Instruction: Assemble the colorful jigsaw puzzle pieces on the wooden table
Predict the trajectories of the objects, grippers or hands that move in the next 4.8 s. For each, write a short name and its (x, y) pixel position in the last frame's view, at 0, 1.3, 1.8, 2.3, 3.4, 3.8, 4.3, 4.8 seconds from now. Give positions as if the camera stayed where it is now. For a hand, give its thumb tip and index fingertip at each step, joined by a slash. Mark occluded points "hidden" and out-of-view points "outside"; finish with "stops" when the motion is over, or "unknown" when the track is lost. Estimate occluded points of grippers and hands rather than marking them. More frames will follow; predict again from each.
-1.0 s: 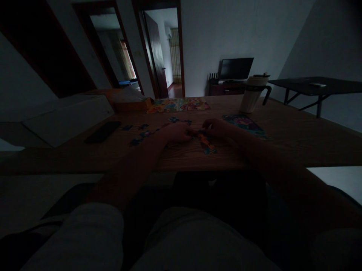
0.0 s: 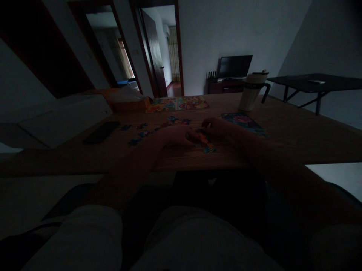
pink and blue puzzle piece: (186, 122) (186, 122) (186, 122) (183, 123) (189, 127) stops
left hand: (192, 146)/(201, 141) (185, 125)/(182, 119) (170, 123)/(167, 121) (183, 125)/(182, 121) (191, 134)/(192, 126) (191, 136)/(192, 124) stops
right hand: (204, 130)/(202, 128) (212, 127)/(210, 125) (210, 128)/(209, 126) (200, 144)/(198, 138) (204, 133)/(204, 132) (205, 134)/(203, 132) (205, 135)/(202, 132) (206, 136)/(203, 133)

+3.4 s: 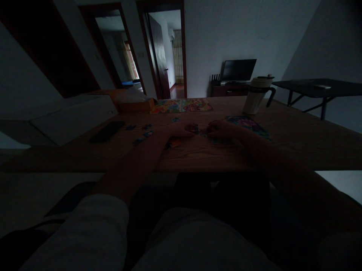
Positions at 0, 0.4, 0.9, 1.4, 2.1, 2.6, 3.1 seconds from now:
left hand: (194, 136)/(195, 127) (195, 137)/(195, 126) (194, 138)/(195, 126) (194, 139)/(195, 127) (198, 139)/(198, 137) (199, 139)/(200, 138) (198, 139)/(206, 137)

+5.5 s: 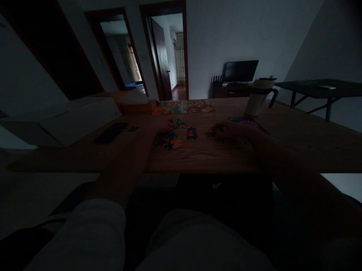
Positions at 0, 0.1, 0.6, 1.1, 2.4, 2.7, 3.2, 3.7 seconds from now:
dark orange patterned puzzle piece: (171, 123) (172, 123) (176, 119) (202, 128) (203, 126) (204, 126) (204, 128) (206, 131)
right hand: (215, 139)/(212, 132) (215, 140)/(212, 131) (212, 143)/(207, 130) (213, 141)/(209, 131) (208, 128)/(206, 130) (206, 126)/(206, 128) (210, 128)/(211, 132) (208, 132)/(211, 133)

